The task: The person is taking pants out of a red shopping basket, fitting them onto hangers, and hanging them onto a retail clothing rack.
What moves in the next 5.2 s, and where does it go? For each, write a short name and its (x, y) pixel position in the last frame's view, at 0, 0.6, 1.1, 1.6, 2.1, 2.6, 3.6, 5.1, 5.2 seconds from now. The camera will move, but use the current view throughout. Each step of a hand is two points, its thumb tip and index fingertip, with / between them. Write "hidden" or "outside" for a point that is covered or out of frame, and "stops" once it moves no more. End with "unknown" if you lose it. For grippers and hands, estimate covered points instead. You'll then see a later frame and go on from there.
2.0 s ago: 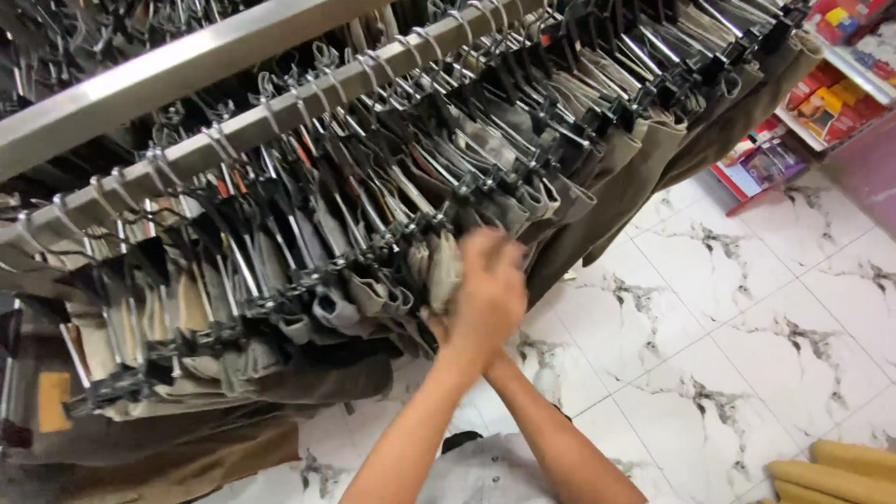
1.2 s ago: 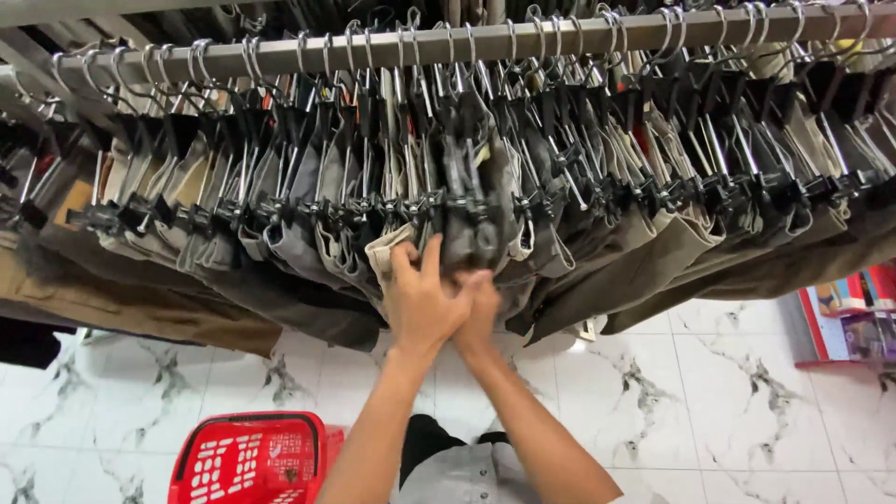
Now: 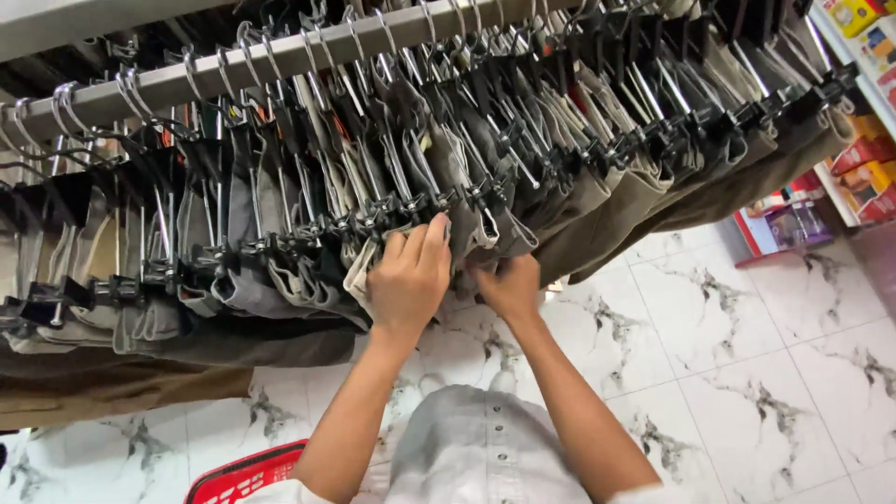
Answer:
cream pants on hanger: (364, 269) (356, 271) (369, 272) (374, 269) hidden hidden (372, 242) (393, 257) (390, 260)
gray pants on hangers: (483, 231) (489, 233) (488, 223) (477, 238) (480, 225) (473, 219) (456, 225) (462, 242) (466, 243)
left hand: (438, 231)/(440, 215) (433, 244)/(433, 219) (422, 256)/(429, 254) (429, 277)/(431, 266) (472, 234)/(452, 190) (457, 246)/(446, 187) (481, 240)/(460, 223) (402, 270)/(401, 256) (418, 280)/(409, 270)
right hand: (472, 253)/(491, 238) (506, 268)/(517, 278) (484, 256)/(481, 267) (454, 283)/(453, 281) (478, 249)/(501, 220) (472, 249)/(494, 226) (485, 245)/(491, 245) (481, 283)/(476, 274) (473, 287)/(472, 278)

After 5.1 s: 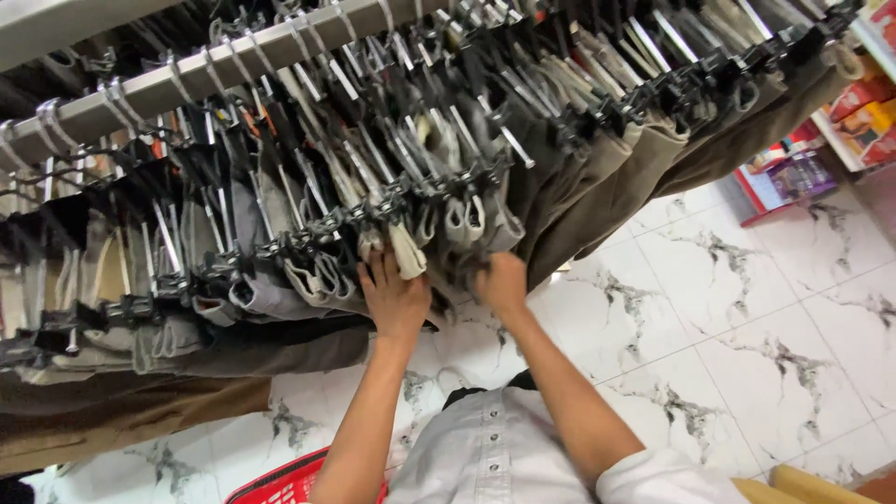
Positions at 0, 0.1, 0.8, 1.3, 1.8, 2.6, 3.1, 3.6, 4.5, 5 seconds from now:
khaki pants on hanger: (623, 168) (623, 168) (623, 168) (634, 167) (634, 152) (628, 158) (616, 154) (621, 149) (621, 153) (653, 157)
dark gray pants on hanger: hidden hidden (704, 116) (704, 116) (704, 116) (704, 116) (704, 116) (704, 116) (682, 125) (718, 119)
left hand: (413, 265)/(411, 251) (431, 274)/(421, 264) (586, 184)/(574, 151) (562, 180)/(548, 164) (597, 151)/(617, 119) (613, 159)/(641, 99) (585, 159)/(609, 113) (619, 151)/(599, 113) (685, 156)/(691, 108) (719, 128)/(725, 99)
right hand: (491, 271)/(486, 262) (485, 276)/(483, 266) (549, 207)/(560, 198) (641, 165)/(682, 136) (634, 162)/(665, 133) (640, 171)/(657, 149) (590, 159)/(621, 136) (602, 159)/(599, 159) (657, 140)/(683, 107) (703, 162)/(722, 123)

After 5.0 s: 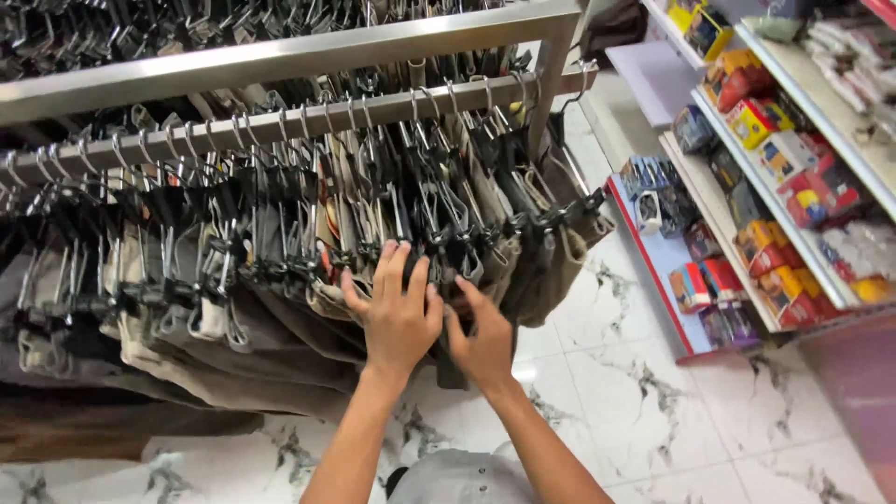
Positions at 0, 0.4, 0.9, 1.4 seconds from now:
left hand: (427, 285)/(427, 261) (432, 275)/(430, 256) (423, 276)/(426, 256) (495, 275)/(485, 227)
right hand: (448, 308)/(454, 278) (475, 280)/(504, 248) (494, 288)/(491, 283) (557, 270)/(585, 252)

